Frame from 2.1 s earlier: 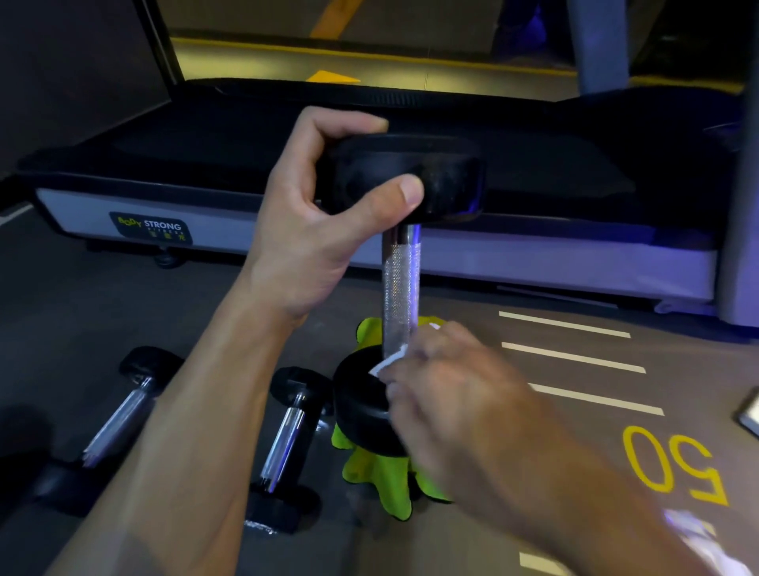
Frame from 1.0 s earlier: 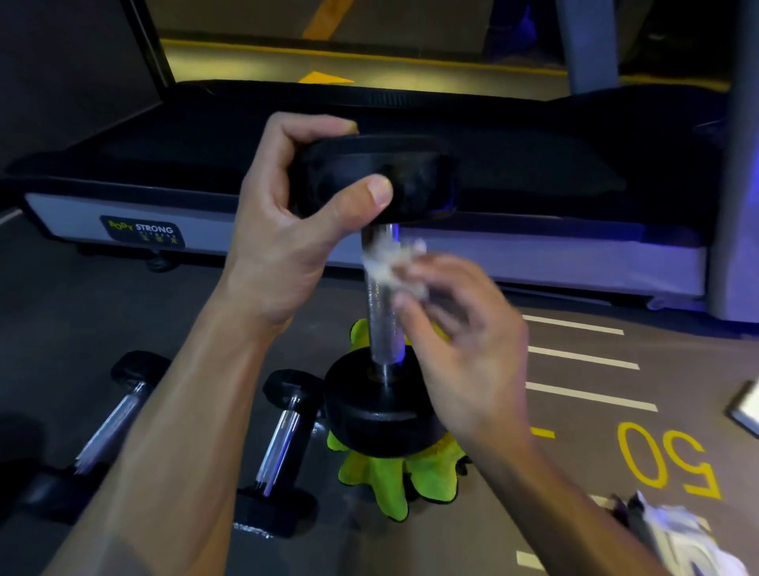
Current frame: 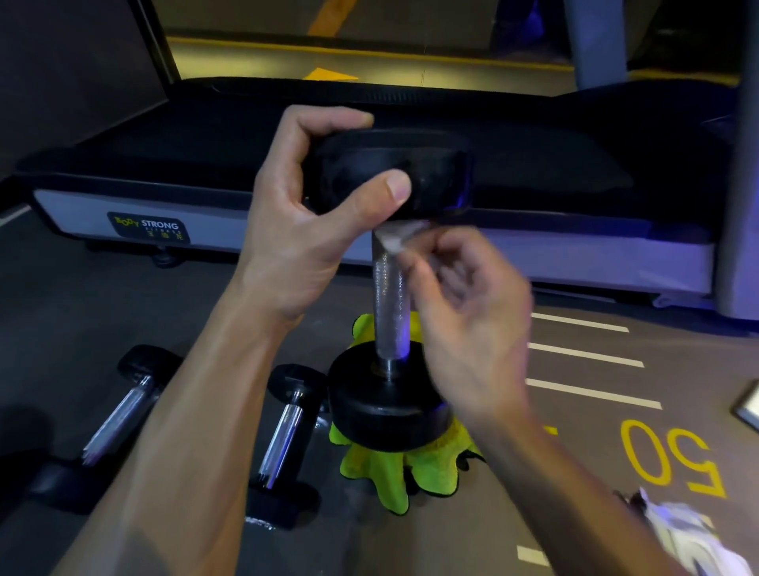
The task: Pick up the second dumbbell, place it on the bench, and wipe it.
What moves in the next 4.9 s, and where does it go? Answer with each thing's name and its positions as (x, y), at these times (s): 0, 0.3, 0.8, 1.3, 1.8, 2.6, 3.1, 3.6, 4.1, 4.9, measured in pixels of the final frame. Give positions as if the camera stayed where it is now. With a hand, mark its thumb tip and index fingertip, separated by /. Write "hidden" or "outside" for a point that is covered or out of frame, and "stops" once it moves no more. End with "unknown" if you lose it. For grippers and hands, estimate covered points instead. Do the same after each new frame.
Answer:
white wet wipe: (398, 236) (424, 263) (468, 325) (428, 312) (438, 308) (455, 304) (456, 319) (458, 298) (463, 266) (400, 253)
left hand: (396, 177)/(365, 130) (399, 185)/(370, 134) (389, 172)/(359, 128) (394, 177)/(361, 133) (393, 173)/(360, 129) (416, 178)/(381, 133) stops
right hand: (407, 260)/(407, 254) (423, 273)/(414, 273) (462, 281)/(467, 292) (435, 304)/(414, 286) (435, 269)/(463, 311) (478, 288)/(456, 279) (450, 281)/(463, 313) (452, 255)/(467, 286) (465, 266)/(455, 237) (418, 218)/(382, 236)

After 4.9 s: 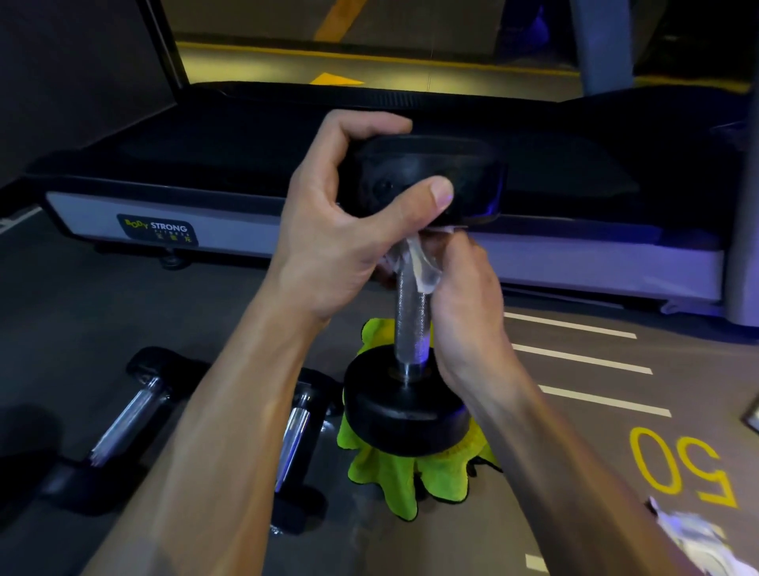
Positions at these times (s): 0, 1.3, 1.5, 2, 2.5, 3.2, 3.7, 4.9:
black dumbbell with chrome handle: (413, 303) (406, 298) (408, 305) (426, 295) (425, 273) (411, 309) (411, 290) (421, 290)
white wet wipe: (415, 259) (406, 248) (428, 229) (433, 257) (456, 287) (414, 285) (408, 283) (412, 351)
left hand: (434, 188)/(397, 142) (424, 172)/(388, 133) (434, 181)/(395, 138) (471, 191)/(433, 143) (458, 180)/(417, 134) (439, 180)/(397, 138) (437, 181)/(399, 138) (459, 183)/(416, 139)
right hand: (433, 224)/(397, 241) (380, 236)/(373, 242) (374, 224)/(379, 224) (408, 251)/(409, 270) (383, 281)/(414, 308) (407, 252)/(387, 280) (375, 286)/(386, 312) (411, 383)/(387, 345)

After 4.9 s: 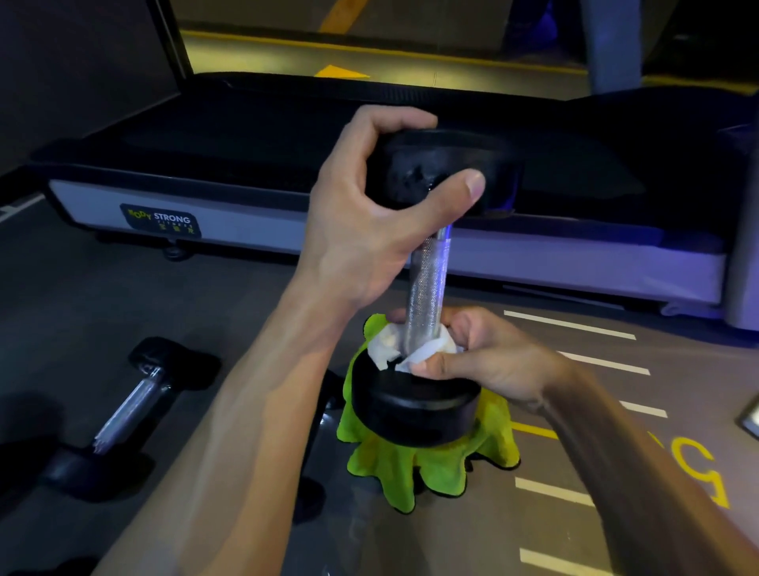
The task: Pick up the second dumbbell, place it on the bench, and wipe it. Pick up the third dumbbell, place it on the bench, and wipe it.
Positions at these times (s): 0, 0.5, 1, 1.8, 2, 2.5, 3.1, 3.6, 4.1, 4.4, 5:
black dumbbell with chrome handle: (427, 287) (431, 289) (439, 295) (145, 360) (108, 362) (182, 393) (226, 435) stops
black dumbbell with chrome handle: (128, 411) (128, 411) (128, 411) (128, 411) (128, 411) (128, 411) (128, 404) (124, 378) (288, 259) (439, 278) (451, 292)
white wet wipe: (415, 347) (422, 346) (442, 352) (355, 368) (297, 424) (267, 408) (218, 392) (292, 342) (441, 322) (525, 336) (563, 325)
left hand: (467, 182)/(425, 137) (479, 182)/(432, 134) (480, 260)/(381, 153) (227, 335)/(247, 344) (195, 368)/(184, 398) (219, 417)/(199, 441) (153, 396)/(137, 409) (149, 366)/(132, 392) (299, 233)/(312, 231) (451, 248)/(458, 245) (473, 243)/(469, 245)
right hand: (413, 378)/(389, 340) (398, 373)/(398, 350) (417, 370)/(410, 350) (350, 367)/(346, 359) (298, 423)/(293, 416) (252, 415)/(258, 402) (220, 405)/(217, 391) (305, 321)/(289, 336) (431, 354)/(430, 315) (540, 332)/(516, 330) (559, 309)/(534, 318)

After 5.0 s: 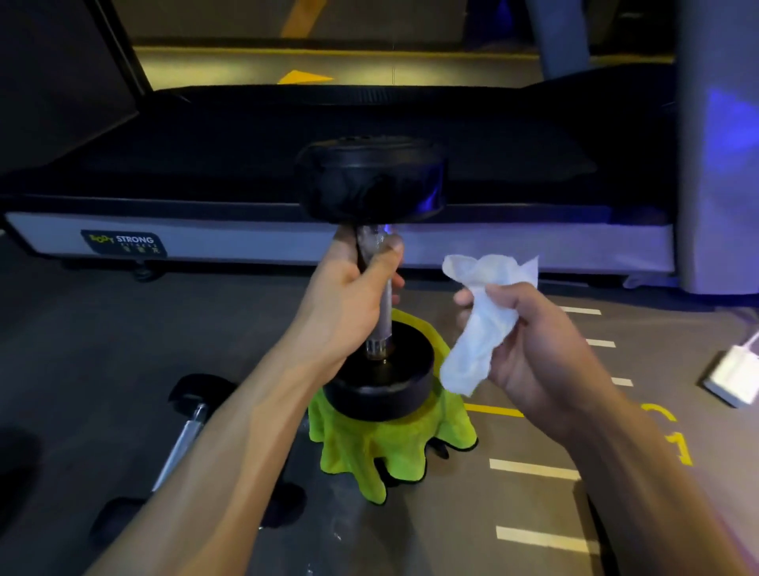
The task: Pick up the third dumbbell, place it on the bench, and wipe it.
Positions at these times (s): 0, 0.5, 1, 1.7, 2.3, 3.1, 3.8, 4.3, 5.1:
black dumbbell with chrome handle: (377, 289) (377, 286) (378, 282) stops
white wet wipe: (486, 309) (451, 287) (490, 288) (465, 285) (442, 288) (460, 291) (481, 295) (487, 304) (459, 290)
left hand: (396, 240)/(394, 242) (418, 259)/(401, 242) (404, 265)/(402, 239) (440, 266)/(409, 242) (424, 263)/(403, 248) (420, 271)/(398, 246) (414, 271)/(399, 254) (412, 282)/(405, 255) (422, 279)/(404, 248)
right hand: (483, 294)/(459, 306) (437, 262)/(413, 280) (513, 267)/(508, 271) (485, 231)/(479, 271) (458, 293)/(458, 282) (478, 298)/(461, 262) (511, 283)/(486, 260) (555, 306)/(526, 308) (457, 264)/(447, 199)

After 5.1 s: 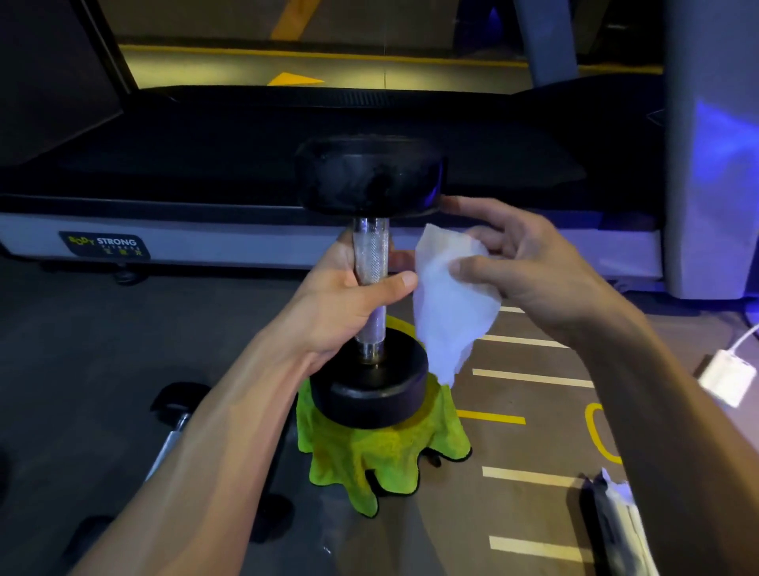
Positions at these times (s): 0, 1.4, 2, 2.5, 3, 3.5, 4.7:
white wet wipe: (453, 297) (450, 315) (452, 290) (424, 270) (443, 315) (419, 317) (371, 341)
left hand: (415, 286)/(396, 253) (410, 296)/(392, 256) (417, 288)/(397, 251) (407, 287)/(393, 251) (400, 247)/(398, 233) (381, 244)/(375, 235) (356, 224)/(261, 148)
right hand: (451, 271)/(440, 204) (495, 320)/(471, 326) (462, 293)/(446, 228) (415, 293)/(408, 288) (481, 304)/(450, 305) (411, 330)/(417, 305) (374, 359)/(356, 353)

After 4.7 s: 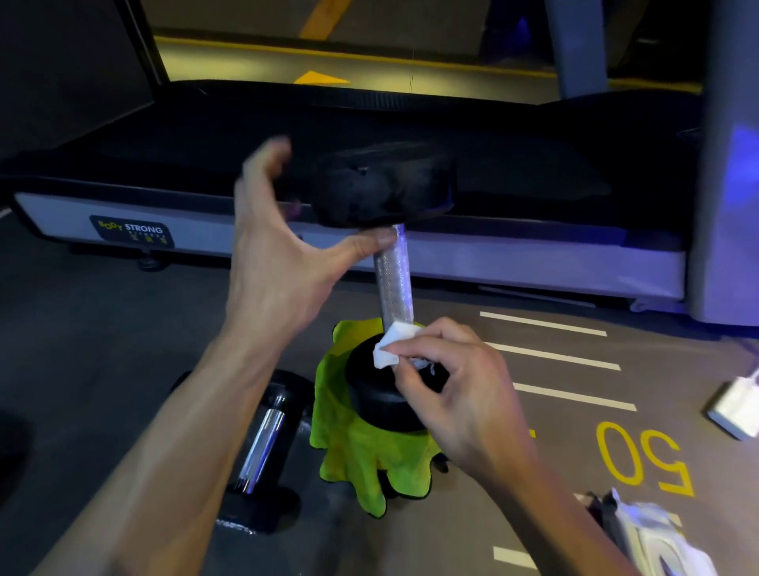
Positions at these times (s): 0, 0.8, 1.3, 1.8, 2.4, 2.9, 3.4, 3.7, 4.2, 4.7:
black dumbbell with chrome handle: (394, 283) (408, 270) (400, 274) (399, 261) (401, 269) (410, 276) (397, 284) stops
white wet wipe: (397, 343) (399, 327) (389, 236) (397, 277) (401, 259) (396, 289) (383, 351) (388, 353) (377, 293) (370, 348)
left hand: (395, 228)/(305, 149) (409, 161)/(410, 139) (377, 150)/(402, 139) (371, 146)/(393, 137) (385, 149)/(402, 135) (407, 158)/(423, 137) (370, 160)/(388, 141) (368, 167)/(389, 148) (365, 157)/(386, 140) (361, 162)/(381, 144)
right hand: (400, 361)/(382, 354) (398, 338)/(384, 333) (399, 281)/(398, 232) (394, 337)/(395, 286) (368, 285)/(397, 261) (382, 350)/(395, 303) (388, 376)/(378, 363) (399, 349)/(396, 351) (394, 300)/(379, 291) (375, 348)/(372, 358)

